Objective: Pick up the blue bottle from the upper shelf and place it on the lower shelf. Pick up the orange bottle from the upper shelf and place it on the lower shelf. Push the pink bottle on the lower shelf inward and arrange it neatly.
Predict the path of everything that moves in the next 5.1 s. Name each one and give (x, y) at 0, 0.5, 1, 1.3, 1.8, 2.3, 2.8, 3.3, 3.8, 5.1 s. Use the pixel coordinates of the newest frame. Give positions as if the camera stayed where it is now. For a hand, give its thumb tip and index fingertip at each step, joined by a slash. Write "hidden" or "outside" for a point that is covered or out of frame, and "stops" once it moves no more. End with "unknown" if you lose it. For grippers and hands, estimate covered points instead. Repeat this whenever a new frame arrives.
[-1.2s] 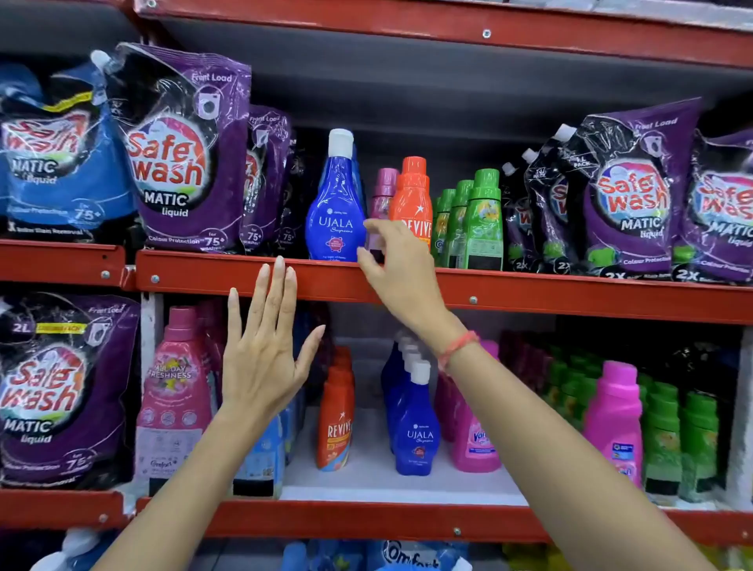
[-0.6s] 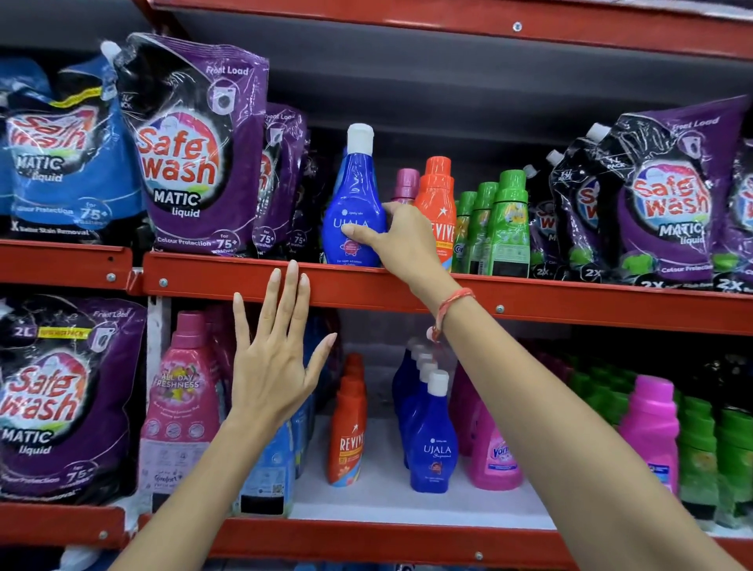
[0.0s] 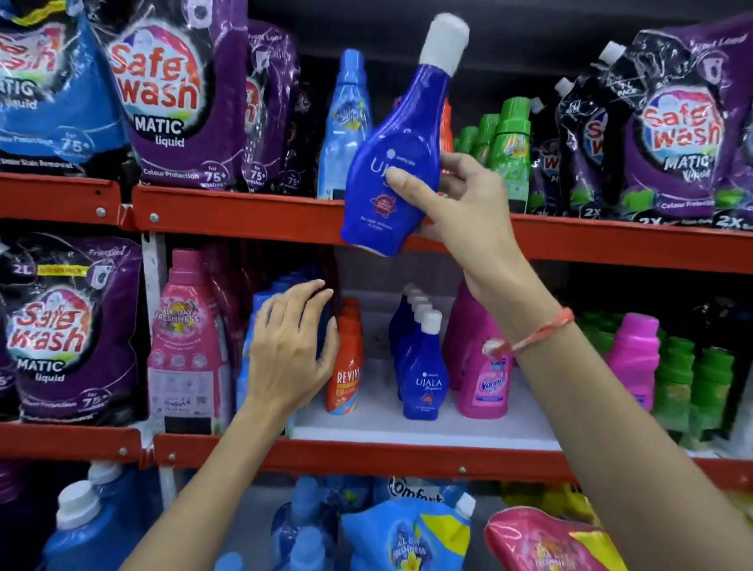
blue Ujala bottle with white cap: (400, 153) (422, 358) (439, 390) stops
orange Revive bottle: (446, 139) (446, 139) (446, 139) (446, 139) (446, 139) (429, 145) (469, 121) (377, 348) (362, 385) (363, 390)
pink Vanish bottle: (633, 367) (633, 367) (633, 367) (633, 367) (633, 367) (633, 367) (633, 367) (633, 367) (633, 367) (627, 386)
left hand: (328, 316)/(322, 292) (343, 410)/(337, 408) (345, 441)/(335, 417) (345, 444)/(334, 421) (345, 448)/(336, 429) (344, 449)/(338, 433) (346, 451)/(336, 432) (348, 453)/(329, 426) (355, 462)/(326, 422) (357, 461)/(323, 430)
right hand: (389, 176)/(414, 163) (412, 373)/(436, 350) (430, 404)/(455, 385) (431, 403)/(456, 377) (442, 189)/(457, 168) (403, 165)/(434, 170) (437, 141)/(468, 137) (360, 366)/(392, 339) (342, 402)/(380, 375) (586, 406)/(657, 398)

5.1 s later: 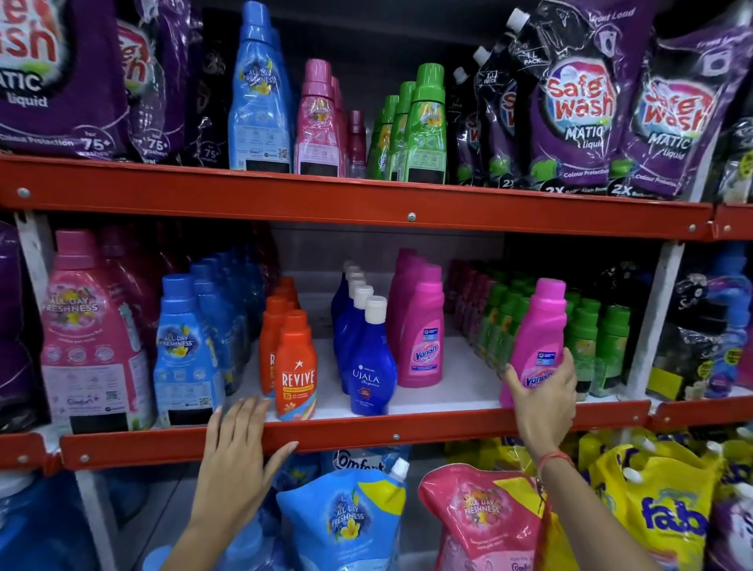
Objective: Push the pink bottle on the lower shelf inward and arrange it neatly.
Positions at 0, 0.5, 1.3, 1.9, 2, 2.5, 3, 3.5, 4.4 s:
orange Revive bottle: (295, 370) (295, 370) (295, 370) (278, 366) stops
pink Vanish bottle: (538, 345) (445, 344) stops
left hand: (290, 439)/(257, 413) (291, 439)/(257, 414) (280, 399)/(275, 387) (240, 371)/(278, 369) (236, 372)/(267, 370) (266, 372)/(288, 376) (335, 345)/(348, 360) (337, 354)/(356, 375) (422, 331)/(430, 361)
right hand: (506, 366)/(565, 354) (418, 365)/(472, 342) (299, 394)/(312, 363) (298, 378)/(283, 383) (294, 379)/(281, 381) (343, 375)/(330, 369) (389, 354)/(378, 364) (402, 355)/(384, 361) (468, 338)/(446, 354)

